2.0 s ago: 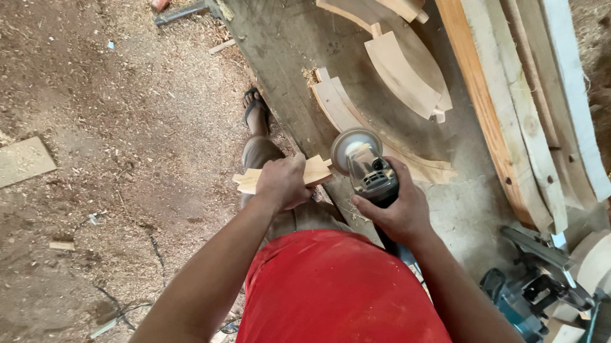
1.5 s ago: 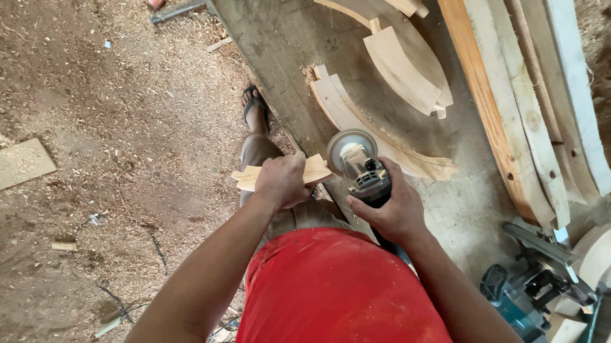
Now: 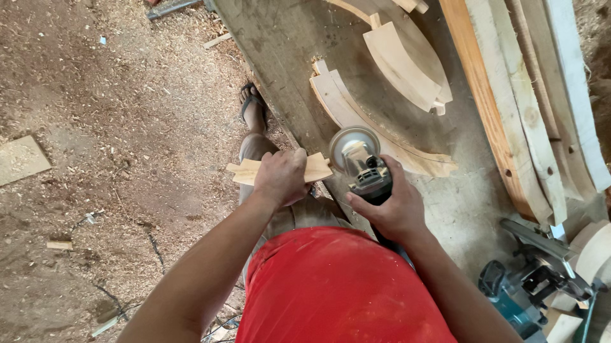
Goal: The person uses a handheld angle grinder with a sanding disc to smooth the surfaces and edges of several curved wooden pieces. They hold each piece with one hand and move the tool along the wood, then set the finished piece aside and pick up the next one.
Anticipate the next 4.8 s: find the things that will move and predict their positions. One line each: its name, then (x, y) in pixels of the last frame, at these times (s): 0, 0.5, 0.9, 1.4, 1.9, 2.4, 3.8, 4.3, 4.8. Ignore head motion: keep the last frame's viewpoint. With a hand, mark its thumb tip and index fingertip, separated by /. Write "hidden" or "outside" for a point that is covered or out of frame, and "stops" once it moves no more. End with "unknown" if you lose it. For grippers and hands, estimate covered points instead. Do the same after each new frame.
angle grinder with sanding disc: (368, 176) (364, 177) (365, 178) (384, 177) (365, 174) (366, 173) (392, 171) (367, 167) (364, 166)
short curved wooden piece with tenons: (280, 170) (280, 169) (280, 168) (283, 168) (282, 170) (283, 169) (283, 179) (290, 176) (290, 176)
left hand: (304, 178)/(298, 165) (305, 177)/(298, 164) (303, 176)/(298, 164) (307, 181)/(299, 163) (309, 182)/(299, 167) (308, 183)/(299, 166) (300, 182)/(297, 167) (315, 175)/(302, 154) (314, 174)/(300, 155)
right hand: (350, 199)/(380, 157) (348, 200)/(377, 157) (347, 198)/(378, 156) (366, 193)/(397, 158) (346, 195)/(378, 151) (346, 196)/(378, 153) (373, 189)/(402, 151) (349, 187)/(380, 147) (344, 187)/(376, 146)

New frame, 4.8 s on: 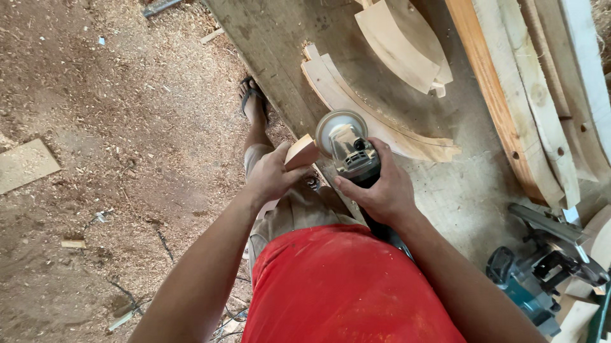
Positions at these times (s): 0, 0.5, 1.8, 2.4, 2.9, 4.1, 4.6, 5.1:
angle grinder with sanding disc: (357, 160) (354, 161) (362, 161) (358, 163) (376, 163) (365, 168) (379, 165) (375, 166)
right hand: (337, 183)/(369, 139) (336, 183)/(368, 139) (345, 183)/(373, 142) (340, 185)/(369, 143) (358, 183)/(389, 144) (347, 190)/(379, 147) (359, 183)/(392, 146) (358, 185)/(387, 146)

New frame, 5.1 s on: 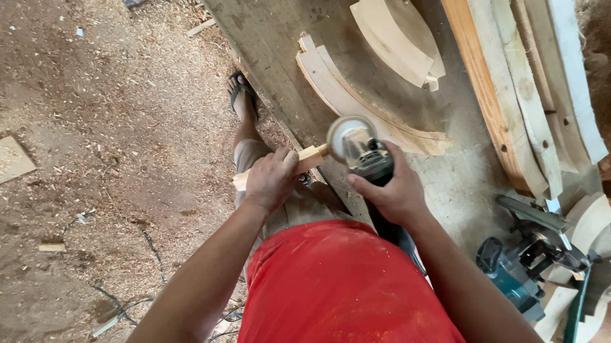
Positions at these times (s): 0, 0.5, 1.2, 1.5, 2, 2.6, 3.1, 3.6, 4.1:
angle grinder with sanding disc: (369, 162) (386, 164) (355, 165) (353, 170) (352, 173) (360, 172) (354, 172) (352, 172) (368, 170)
short curved wooden piece with tenons: (281, 166) (280, 178) (281, 199) stops
left hand: (297, 170)/(294, 161) (304, 178)/(286, 152) (312, 187)/(293, 162) stops
right hand: (352, 181)/(380, 142) (369, 182)/(397, 145) (338, 189)/(366, 144) (336, 195)/(363, 148) (336, 197)/(364, 152) (343, 194)/(371, 152) (339, 196)/(365, 153) (337, 195)/(365, 151) (351, 188)/(379, 150)

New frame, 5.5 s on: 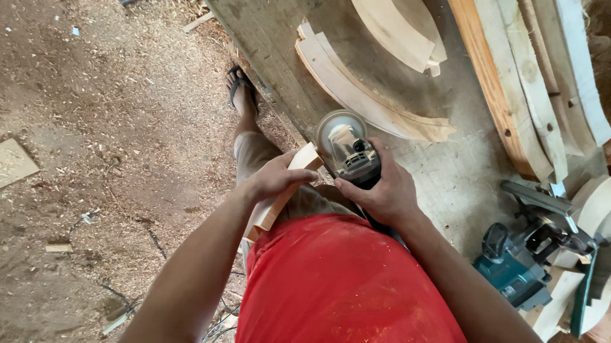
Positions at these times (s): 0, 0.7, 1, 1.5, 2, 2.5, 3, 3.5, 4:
angle grinder with sanding disc: (356, 161) (363, 159) (368, 156) (354, 158) (355, 157) (351, 161) (386, 159) (426, 174) (428, 180)
short curved wooden piece with tenons: (282, 191) (283, 189) (280, 186) (274, 187) (274, 187) (276, 191) (282, 186) (307, 191) (308, 197)
left hand: (313, 176)/(313, 161) (314, 177)/(311, 161) (309, 168)/(311, 167) (303, 167)/(300, 179) (304, 169)/(305, 173) (307, 172)/(311, 166) (307, 182)/(306, 156) (326, 210)/(321, 169) (329, 214)/(323, 171)
right hand: (339, 185)/(371, 139) (345, 182)/(376, 141) (351, 178)/(379, 135) (336, 183)/(366, 135) (338, 180)/(367, 134) (334, 186)/(364, 140) (368, 176)/(398, 137) (406, 187)/(437, 159) (409, 191)/(438, 166)

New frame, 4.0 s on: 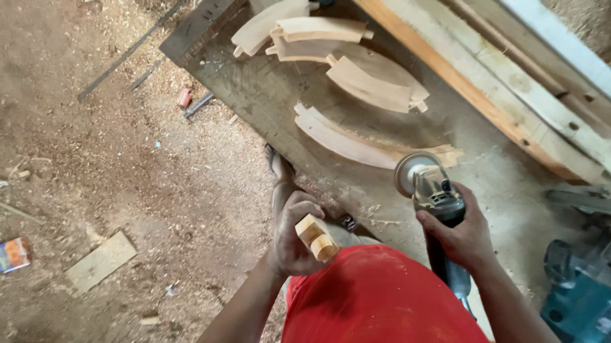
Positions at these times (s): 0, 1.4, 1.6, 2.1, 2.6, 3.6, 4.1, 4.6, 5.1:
angle grinder with sanding disc: (440, 202) (444, 203) (424, 198) (369, 192) (360, 193) (359, 191) (367, 191) (361, 193) (372, 191)
short curved wooden piece with tenons: (312, 233) (313, 194) (299, 207) stops
left hand: (335, 247)/(319, 209) (325, 210)/(320, 181) (314, 222)/(306, 191) (308, 218)/(302, 201) (309, 219)/(303, 199) (310, 220)/(304, 198) (312, 216)/(306, 193) stops
right hand: (421, 216)/(449, 186) (426, 218)/(453, 188) (409, 217)/(433, 181) (358, 216)/(375, 170) (348, 217)/(366, 169) (348, 216)/(363, 170) (357, 215)/(373, 170) (352, 218)/(368, 172) (359, 213)/(380, 170)

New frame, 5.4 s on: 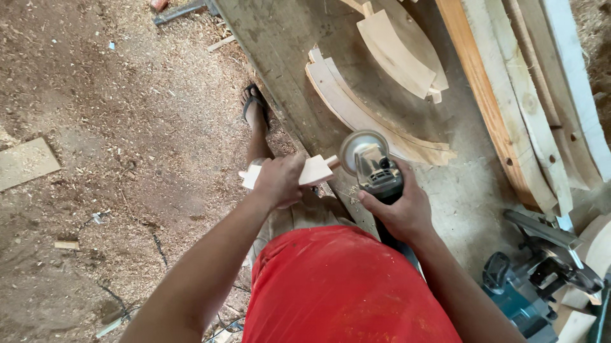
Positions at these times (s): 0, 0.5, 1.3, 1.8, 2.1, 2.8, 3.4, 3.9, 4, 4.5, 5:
angle grinder with sanding disc: (379, 177) (363, 174) (384, 172) (376, 165) (364, 163) (361, 165) (360, 164) (372, 165) (367, 165) (362, 166) (373, 169)
left hand: (299, 190)/(299, 166) (301, 188)/(299, 166) (300, 187)/(303, 164) (312, 173)/(305, 162) (317, 170)/(305, 154) (317, 172)/(304, 157) stops
right hand: (362, 197)/(390, 159) (347, 197)/(373, 153) (368, 189)/(397, 157) (360, 186)/(389, 148) (344, 184)/(379, 140) (344, 186)/(375, 143) (343, 186)/(374, 143) (355, 184)/(385, 148) (349, 184)/(381, 146) (345, 186)/(377, 146) (356, 187)/(387, 149)

